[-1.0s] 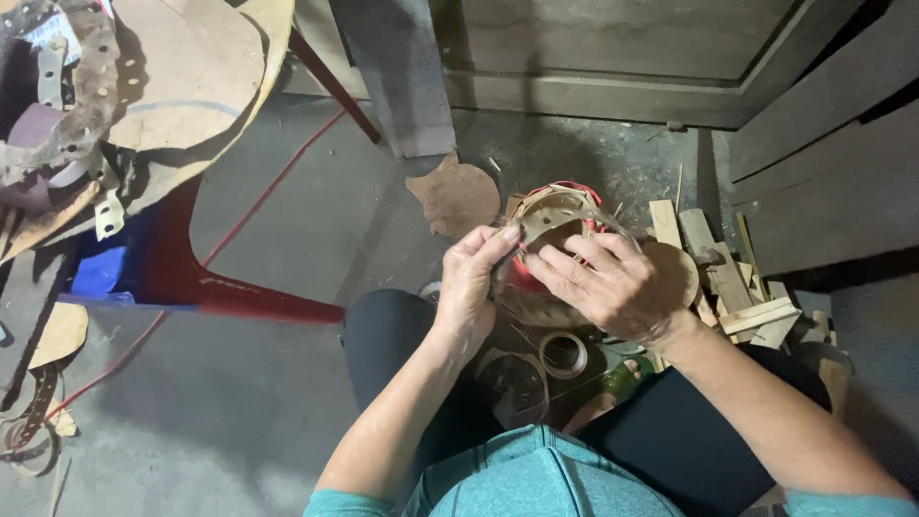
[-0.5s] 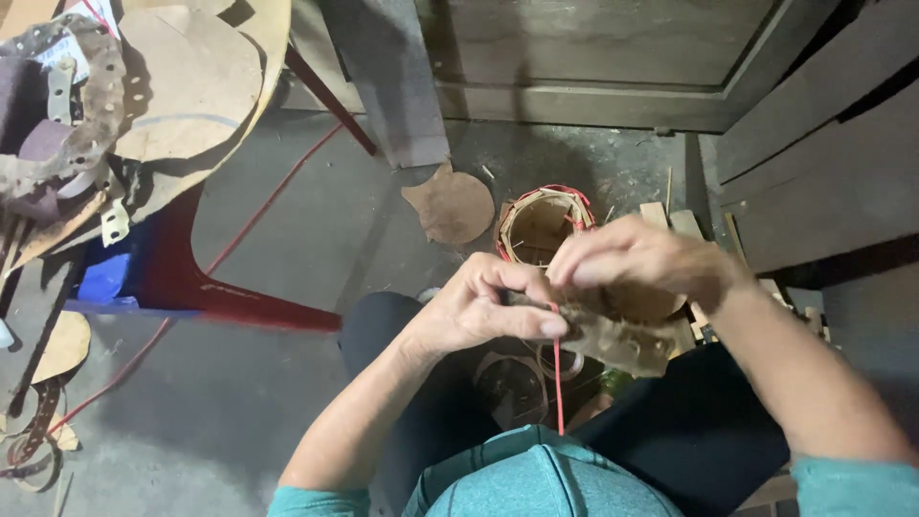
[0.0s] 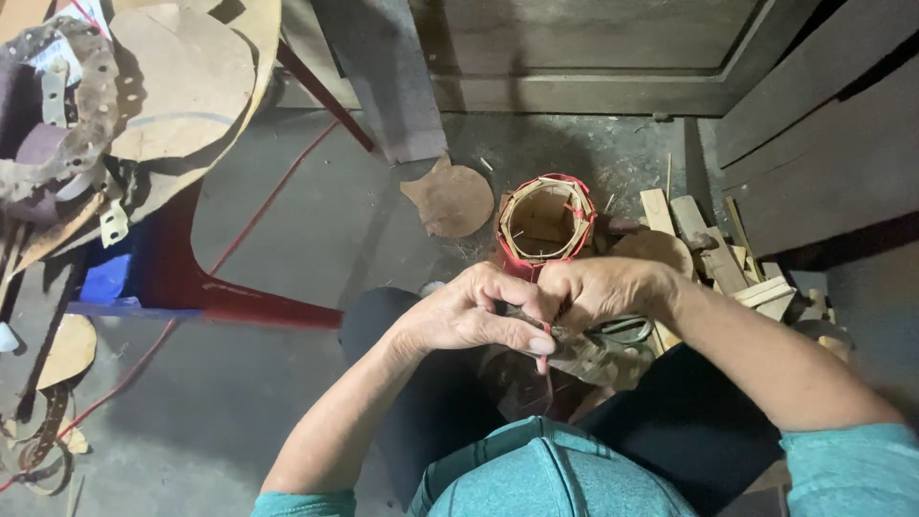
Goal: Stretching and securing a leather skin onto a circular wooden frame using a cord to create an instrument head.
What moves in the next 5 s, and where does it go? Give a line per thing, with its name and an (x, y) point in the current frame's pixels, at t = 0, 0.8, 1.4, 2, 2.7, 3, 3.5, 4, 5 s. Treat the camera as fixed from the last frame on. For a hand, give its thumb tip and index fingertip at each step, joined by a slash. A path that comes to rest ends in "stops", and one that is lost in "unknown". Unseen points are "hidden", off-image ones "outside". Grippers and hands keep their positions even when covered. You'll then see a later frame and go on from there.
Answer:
perforated leather drum skin: (586, 353) (528, 293) (508, 203) (509, 214) (529, 208) (514, 206) (513, 212) (504, 219) (509, 227)
short red cord: (547, 342) (560, 266) (548, 242) (547, 240) (549, 237) (554, 242) (559, 245) (552, 246) (536, 251)
left hand: (548, 350)/(535, 348) (548, 274)/(561, 189) (561, 248)/(555, 242) (558, 255)/(552, 255) (553, 248)/(551, 253) (565, 255)/(564, 254) (565, 259)/(565, 257) (561, 263)/(558, 262) (537, 269)/(541, 265)
right hand: (549, 352)/(551, 350) (584, 270)/(576, 273) (563, 238)/(570, 250) (558, 236)/(570, 247) (563, 258)/(565, 248) (567, 246)/(569, 252) (571, 232)/(569, 228) (568, 234)/(557, 239) (552, 242)/(539, 242)

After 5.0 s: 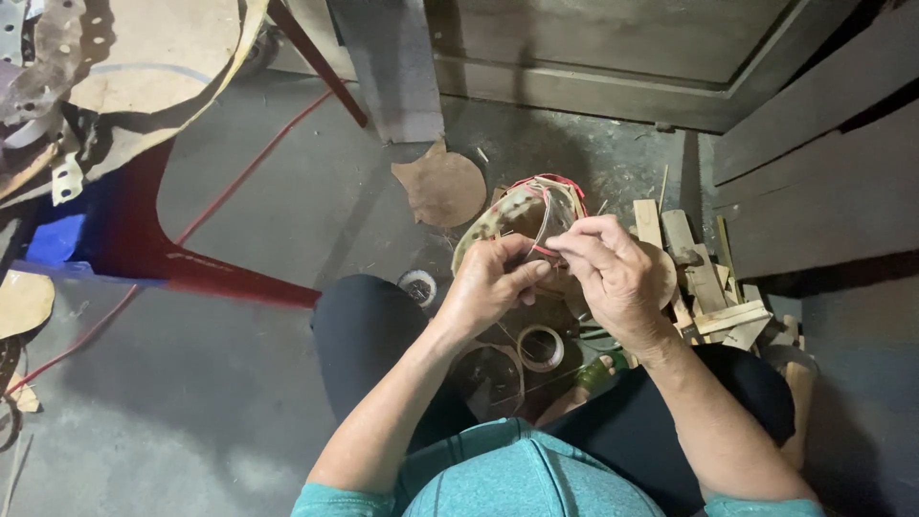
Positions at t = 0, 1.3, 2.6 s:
perforated leather drum skin: (520, 224) (513, 202) (521, 214)
left hand: (545, 269)/(548, 266) (560, 254)/(560, 249) (552, 263)/(554, 254)
right hand: (564, 244)/(550, 242) (562, 242)/(572, 239) (575, 249)/(577, 238)

